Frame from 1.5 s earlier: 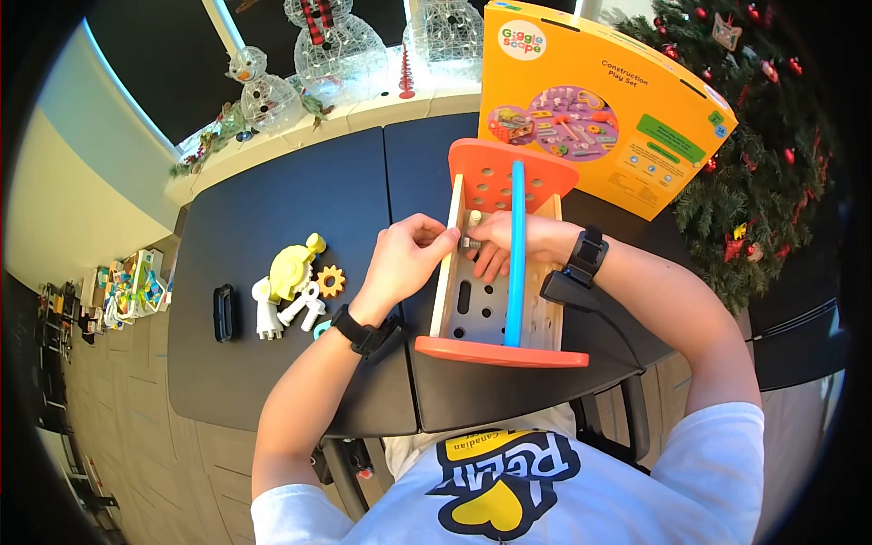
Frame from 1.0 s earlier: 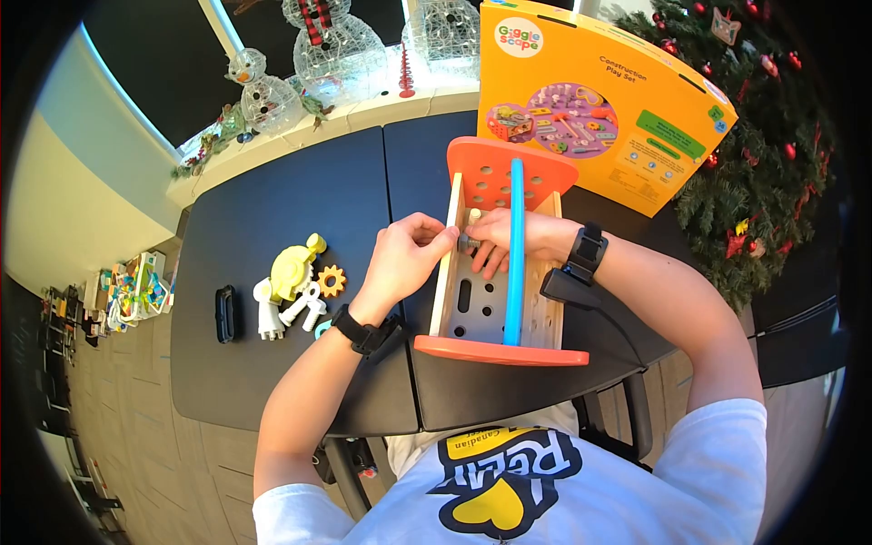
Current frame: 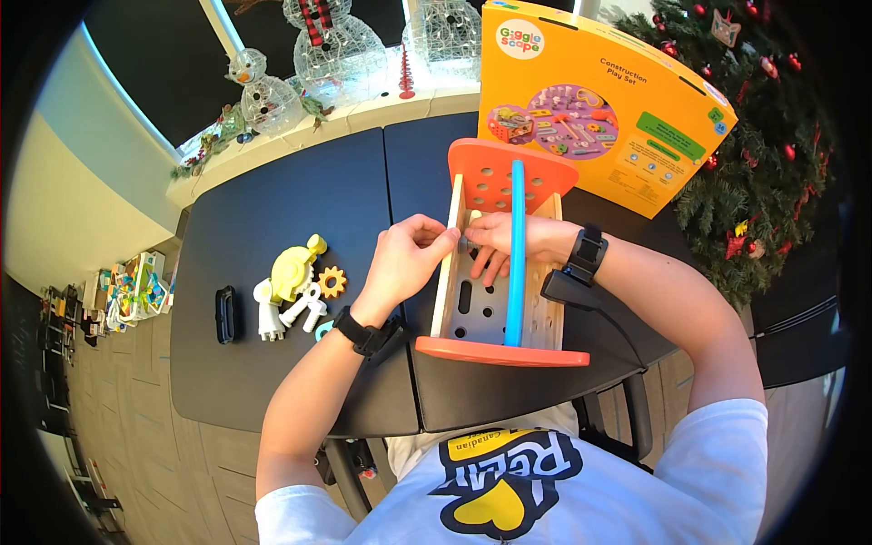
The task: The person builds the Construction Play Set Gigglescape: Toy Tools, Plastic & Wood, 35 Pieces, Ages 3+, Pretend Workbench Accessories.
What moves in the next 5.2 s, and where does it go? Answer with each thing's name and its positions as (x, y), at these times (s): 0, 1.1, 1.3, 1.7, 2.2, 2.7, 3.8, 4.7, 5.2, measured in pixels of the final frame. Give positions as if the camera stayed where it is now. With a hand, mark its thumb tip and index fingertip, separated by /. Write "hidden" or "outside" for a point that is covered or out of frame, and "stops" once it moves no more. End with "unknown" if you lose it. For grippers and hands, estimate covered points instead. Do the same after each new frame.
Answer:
wooden toy toolbox with red ends and blue handle: (504, 264) (504, 264) (504, 265) (501, 265) (517, 266) (486, 259) (469, 209) (455, 209) (451, 208)
gray toy nut: (465, 241) hidden hidden (465, 241) (494, 235) (478, 223) hidden hidden hidden
gray toy bolt: hidden hidden hidden (473, 243) (503, 238) (484, 227) (482, 136) (499, 233) (496, 239)
right hand: (465, 229)/(467, 246) (461, 231)/(467, 252) (460, 230)/(464, 253) (470, 227)/(470, 238) (524, 241)/(513, 233) (597, 139)/(577, 142) (584, 140)/(541, 145) (572, 246)/(542, 193) (558, 225)/(542, 201)

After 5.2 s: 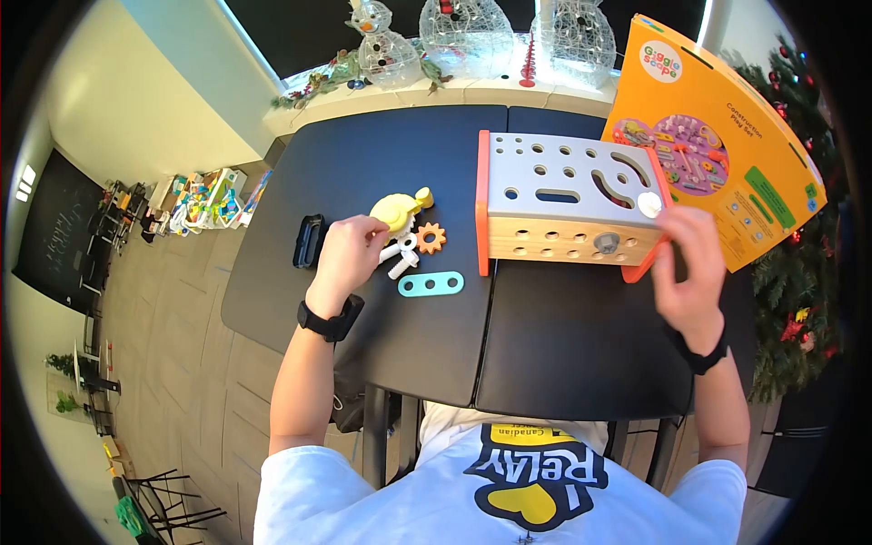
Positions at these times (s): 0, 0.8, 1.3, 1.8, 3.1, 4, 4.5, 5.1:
orange toy gear: (431, 238) hidden hidden hidden (547, 273) (566, 248) (574, 250) (574, 235)
white toy bolt: (391, 251) (377, 247) (383, 242) (375, 239) (554, 250) (567, 256) (570, 255) (568, 242)
left hand: (383, 235)/(383, 227) (374, 257)/(372, 245) (377, 254)/(376, 238) (375, 251)/(368, 230) (543, 298)/(539, 263) (545, 275)/(571, 200) (551, 257)/(561, 215) (552, 249)/(560, 207)
right hand: (667, 246)/(662, 219) (430, 251)/(434, 234) (429, 251)/(429, 232) (404, 253)/(394, 215) (544, 292)/(547, 259) (558, 268)/(561, 240) (570, 266)/(563, 236) (566, 264)/(574, 234)

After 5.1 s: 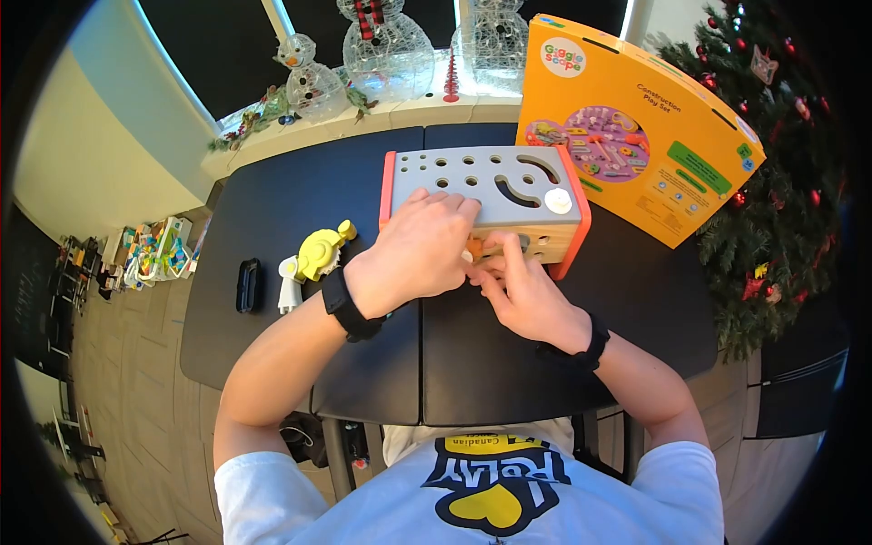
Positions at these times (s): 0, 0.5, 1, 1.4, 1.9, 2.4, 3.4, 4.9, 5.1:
wooden toy toolbox with red ends and blue handle: (484, 204) (476, 210) (474, 211) (470, 222) (467, 223) (466, 222) (471, 233) (472, 243) (475, 240)
orange toy gear: (476, 248) (454, 272) stops
white toy bolt: (467, 256) (456, 280) stops
white toy bolt: (334, 298) (334, 298) (334, 298) (334, 298) (334, 298) (334, 298) (334, 298) (381, 242) (387, 236)
yellow toy circular saw: (315, 256) (315, 256) (317, 253) (318, 256) (291, 165) (380, 158) (392, 194) stops
left hand: (466, 263)/(468, 222) (362, 230)/(367, 210) (308, 274)/(278, 245) (298, 285)/(287, 253) (317, 172)/(295, 133) (388, 167)/(387, 113) (339, 247)/(334, 240) (375, 254)/(370, 240) (387, 245)/(382, 227)
right hand: (484, 275)/(486, 245) (543, 203)/(547, 168) (545, 201)/(534, 175) (542, 211)/(529, 180) (538, 211)/(525, 181) (537, 210)/(525, 181) (550, 198)/(529, 175) (556, 200)/(532, 174) (558, 205)/(535, 174)

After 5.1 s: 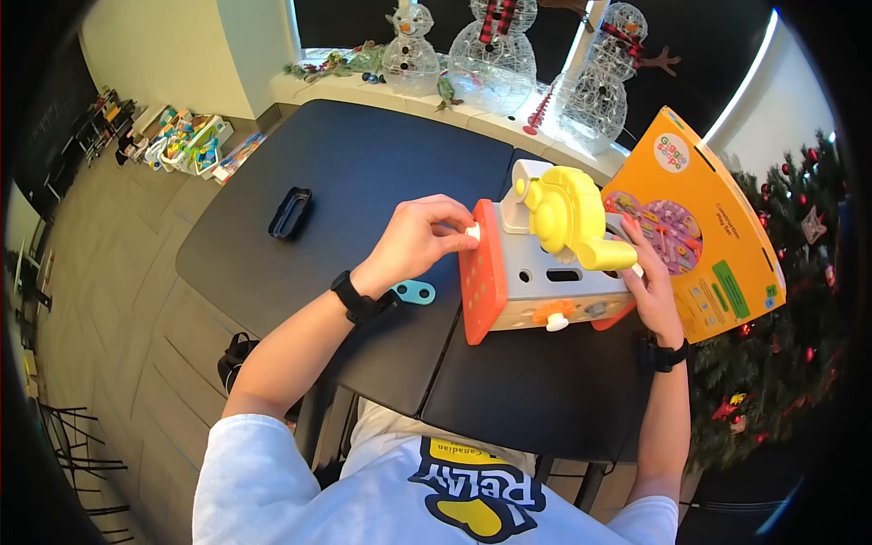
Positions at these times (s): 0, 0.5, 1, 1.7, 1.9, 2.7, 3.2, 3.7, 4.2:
gray toy bolt: (595, 309) (599, 309) (606, 289) (600, 237) (595, 234) stops
orange toy gear: (553, 313) (556, 313) (559, 286) (555, 227) (552, 224) stops
white toy bolt: (556, 323) (559, 322) (563, 293) (560, 217) (556, 214) stops
white toy bolt: (473, 233) (477, 240) (483, 247) (489, 256) (491, 258) hidden hidden (474, 255) (465, 255)
white toy nut: (406, 245) (406, 245) hidden hidden hidden (420, 236) (540, 268) (519, 278) (506, 264)
yellow toy circular saw: (563, 214) (559, 212) (535, 150) (520, 163) (516, 170) (508, 171) stops
left hand: (472, 242)/(473, 223) (465, 330)/(485, 213) (471, 313)/(479, 190) (494, 254)/(487, 218) (491, 246)/(487, 213) (417, 245)/(421, 230) (515, 284)/(532, 251) (468, 223)/(464, 216) (461, 250)/(461, 246)
right hand: (624, 273)/(615, 239) (598, 330)/(606, 291) (619, 314)/(622, 281) (644, 277)/(628, 244) (641, 271)/(623, 242) (592, 281)/(595, 257) (528, 282)/(528, 253) (515, 284)/(513, 271) (502, 263)/(501, 253)

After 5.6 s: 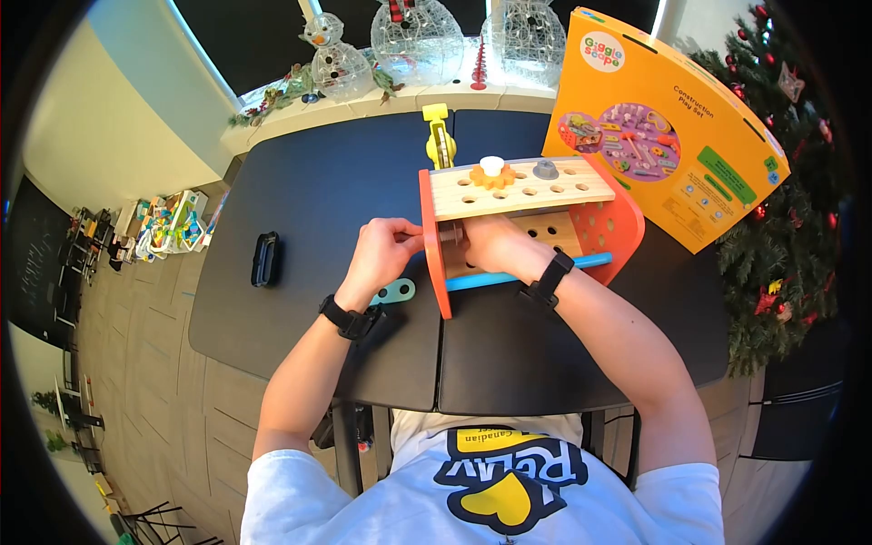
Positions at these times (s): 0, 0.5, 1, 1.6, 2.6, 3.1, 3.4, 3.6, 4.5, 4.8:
right hand: (467, 241)/(459, 230) (465, 246)/(459, 234) (464, 242)/(455, 231) (467, 244)/(463, 229) (465, 242)/(463, 232) (463, 240)/(458, 227) (464, 237)/(457, 226) (464, 240)/(453, 225) (454, 243)/(450, 226) (448, 243)/(449, 224)

